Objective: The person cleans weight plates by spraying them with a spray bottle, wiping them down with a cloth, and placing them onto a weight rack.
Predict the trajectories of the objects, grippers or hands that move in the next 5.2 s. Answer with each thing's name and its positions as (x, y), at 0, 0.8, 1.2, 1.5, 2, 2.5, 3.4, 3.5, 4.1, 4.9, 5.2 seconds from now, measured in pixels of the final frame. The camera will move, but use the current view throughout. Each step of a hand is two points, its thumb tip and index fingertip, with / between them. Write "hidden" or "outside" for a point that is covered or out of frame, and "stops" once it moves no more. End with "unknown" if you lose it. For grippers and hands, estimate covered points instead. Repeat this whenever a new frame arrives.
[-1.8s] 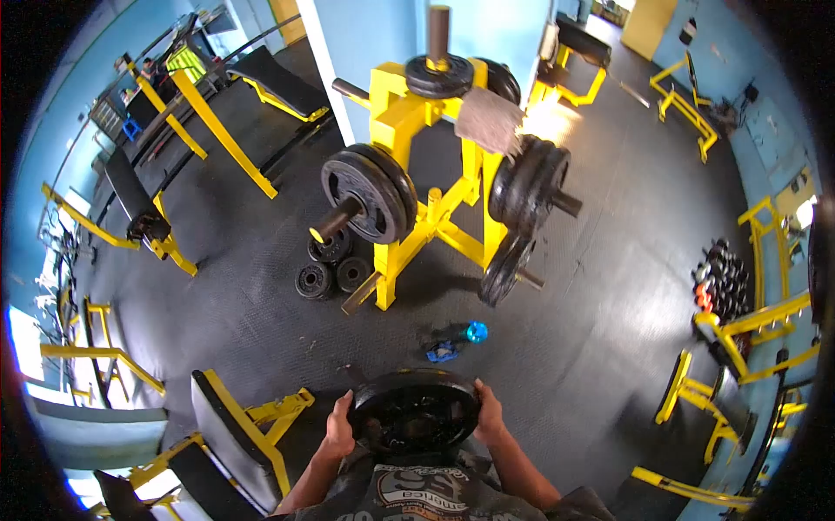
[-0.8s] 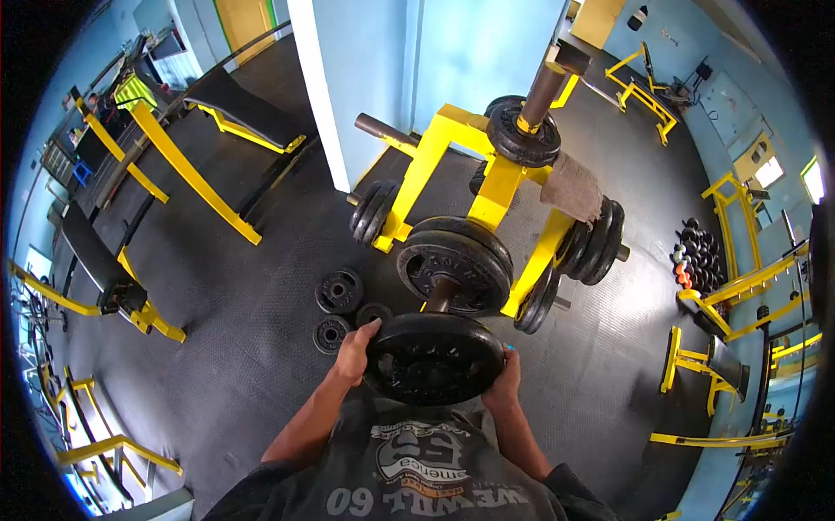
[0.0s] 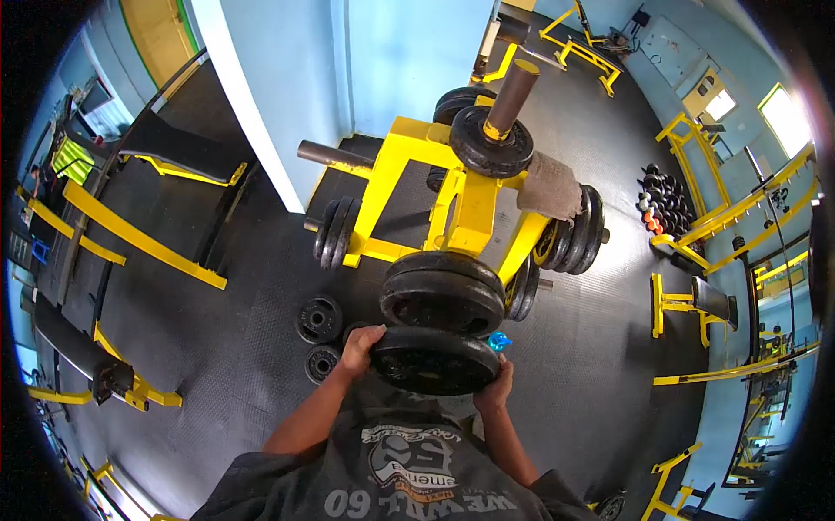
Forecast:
large black weight plate: (433, 361) (439, 324) (436, 326) stops
blue spray bottle: (497, 343) (497, 343) (497, 343) (497, 343) (497, 343) (497, 343) (500, 341) (496, 342) (572, 371) (534, 451) (475, 482)
dark blue cloth: (481, 371) (481, 371) (481, 371) (481, 371) (481, 371) (481, 371) (479, 369) (477, 373) (548, 399) (499, 500) (458, 519)
right hand: (502, 356)/(487, 353) (507, 326)/(509, 306) (502, 323)/(501, 303) (506, 327)/(508, 309) (518, 405)/(520, 398) (578, 390)/(575, 387) (506, 347)/(507, 340) (502, 347)/(502, 343) (577, 377)/(577, 371) (542, 451)/(548, 441) (485, 483)/(497, 472)

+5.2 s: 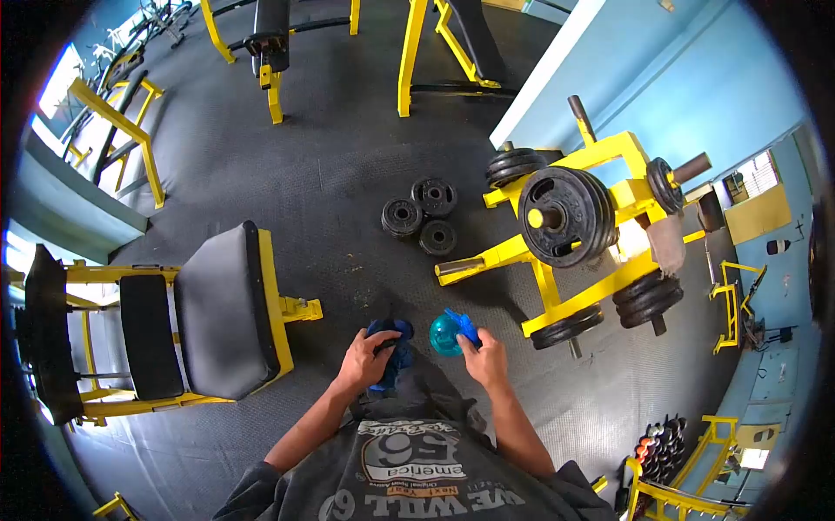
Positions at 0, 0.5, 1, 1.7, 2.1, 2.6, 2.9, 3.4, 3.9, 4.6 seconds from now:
blue spray bottle: (450, 333) (444, 218) (436, 164) (429, 163) (409, 196) (407, 245) (409, 257) (412, 256) (403, 248) (406, 263)
dark blue cloth: (389, 346) (384, 191) (392, 110) (437, 116) (434, 159) (449, 213) (442, 224) (429, 221) (448, 215) (440, 233)
left hand: (392, 355)/(391, 337) (390, 208)/(381, 197) (386, 114)/(389, 115) (424, 113)/(428, 119) (424, 155)/(427, 160) (441, 212)/(444, 213) (432, 224)/(437, 224) (425, 218)/(431, 217) (447, 212)/(452, 213) (438, 231)/(450, 236)
right hand: (460, 338)/(475, 345) (449, 211)/(460, 216) (437, 150)/(452, 157) (432, 150)/(436, 165) (409, 188)/(406, 198) (408, 241)/(405, 248) (408, 253)/(406, 259) (417, 255)/(424, 266) (409, 240)/(417, 243) (411, 259)/(413, 276)

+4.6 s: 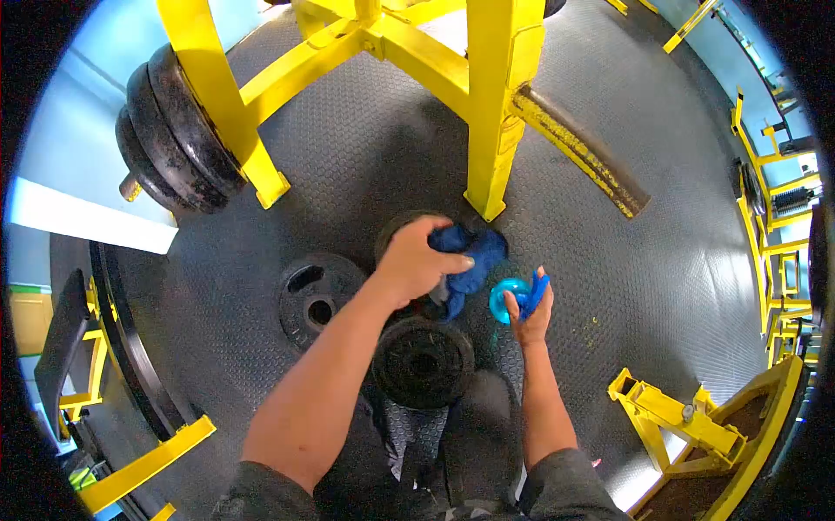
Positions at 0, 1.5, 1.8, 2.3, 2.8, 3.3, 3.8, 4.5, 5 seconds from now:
dark blue cloth: (467, 258) hidden hidden hidden (359, 260) (475, 284) (502, 395) (498, 376) (392, 470)
small black weight plate: (410, 241) (410, 241) (410, 241) (410, 241) (410, 241) (427, 252) (418, 256) (398, 289) (375, 405)
left hand: (466, 266)/(446, 228) (412, 196)/(371, 179) (390, 184)/(356, 177) (385, 179)/(357, 177) (388, 183)/(355, 175) (424, 252)/(414, 229) (456, 310)/(454, 239) (449, 299)/(442, 272) (340, 408)/(410, 384)
right hand: (507, 295)/(544, 273) (428, 260)/(435, 234) (430, 247)/(439, 226) (382, 239)/(393, 221) (375, 269)/(370, 239) (491, 289)/(493, 277) (511, 410)/(511, 399) (498, 406)/(507, 373) (386, 498)/(396, 460)

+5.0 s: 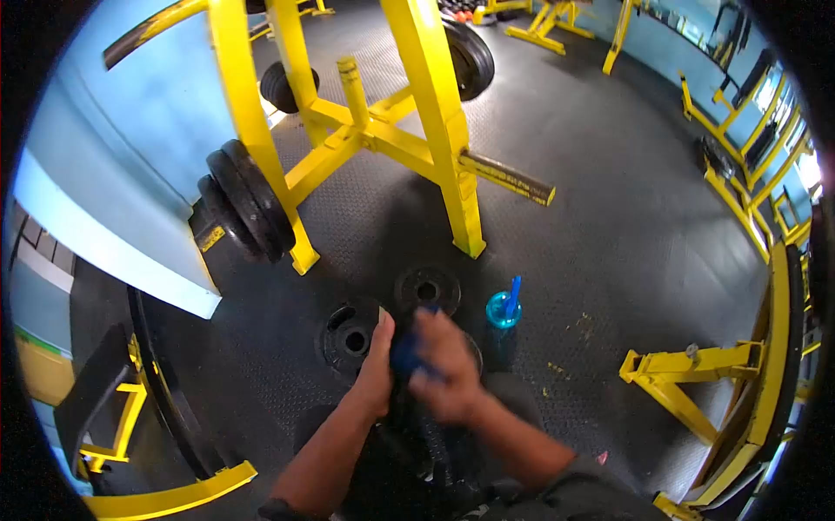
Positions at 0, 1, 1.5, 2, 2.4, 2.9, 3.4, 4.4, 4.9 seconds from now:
dark blue cloth: (411, 354) (440, 400) (475, 329) (434, 333) (423, 361) (417, 383) (426, 375) (452, 357) (450, 361)
small black weight plate: (402, 365) (348, 374) (362, 384) (392, 383) (394, 379) (390, 375) (393, 375) (424, 365) (524, 303)
left hand: (377, 313)/(419, 319) (340, 304)/(387, 315) (382, 335)/(398, 313) (410, 393)/(405, 341) (402, 381)/(405, 348) (399, 372)/(397, 333) (403, 365)/(401, 332) (414, 362)/(424, 339) (531, 325)/(527, 283)
right hand: (409, 380)/(413, 349) (428, 364)/(394, 369) (452, 352)/(429, 350) (418, 365)/(436, 330) (411, 373)/(412, 357) (406, 410)/(406, 396) (405, 395)/(411, 379) (444, 376)/(468, 352) (532, 311)/(514, 310)

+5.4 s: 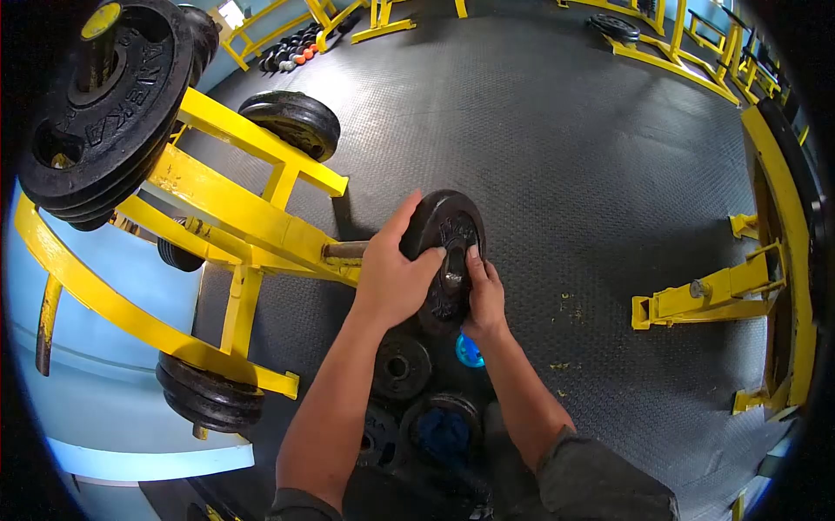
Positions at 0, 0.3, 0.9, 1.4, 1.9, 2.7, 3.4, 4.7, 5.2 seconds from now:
blue spray bottle: (471, 349) (471, 349) (471, 349) (471, 349) (471, 349) (475, 344) (485, 340) (500, 301) (500, 301)
dark blue cloth: (444, 432) (444, 432) (444, 432) (444, 432) (444, 432) (444, 432) (444, 432) (405, 390) (401, 383)
small black weight plate: (442, 262) (430, 252) (355, 255) (342, 256) (337, 254) (332, 264) stops
left hand: (436, 249)/(415, 194) (422, 237)/(410, 194) (343, 231)/(337, 201) (326, 231)/(325, 201) (324, 232)/(320, 203) (381, 387)/(367, 374) (380, 378)/(382, 386) (359, 369)/(376, 374) (337, 363)/(357, 365)
right hand: (474, 250)/(467, 258) (459, 244)/(450, 255) (381, 254)/(369, 249) (364, 258)/(362, 253) (358, 257)/(374, 263) (460, 364)/(466, 319) (445, 370)/(431, 360) (400, 405)/(385, 391) (409, 392)/(394, 388)

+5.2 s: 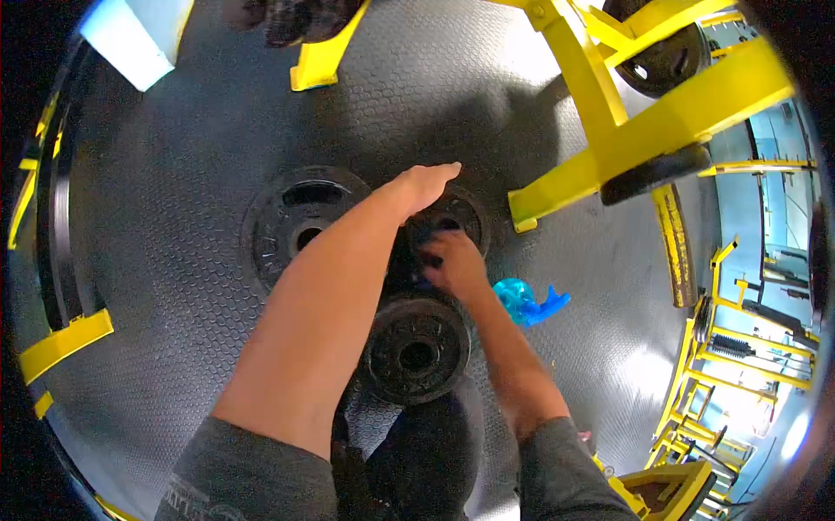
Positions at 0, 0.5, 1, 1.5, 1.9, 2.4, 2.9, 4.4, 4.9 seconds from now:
dark blue cloth: (428, 250) (459, 239) (464, 223) (430, 223) (436, 228) (518, 290) (485, 334) (614, 382) (536, 418)
small black weight plate: (446, 227) (446, 227) (446, 227) (446, 227) (446, 227) (447, 233) (444, 232) (563, 383) (496, 520)
left hand: (462, 164)/(439, 183) (466, 178)/(440, 190) (469, 167)/(446, 177) (460, 162)/(440, 175) (465, 164)/(440, 182) (423, 264)/(439, 244) (418, 273)/(455, 240) (578, 445)/(551, 359) outside
right hand: (433, 274)/(423, 248) (459, 266)/(460, 245) (460, 239)/(466, 217) (426, 220)/(428, 200) (417, 243)/(412, 227) (522, 297)/(522, 283) (545, 343)/(504, 316) (556, 461)/(624, 418) (486, 460)/(525, 434)

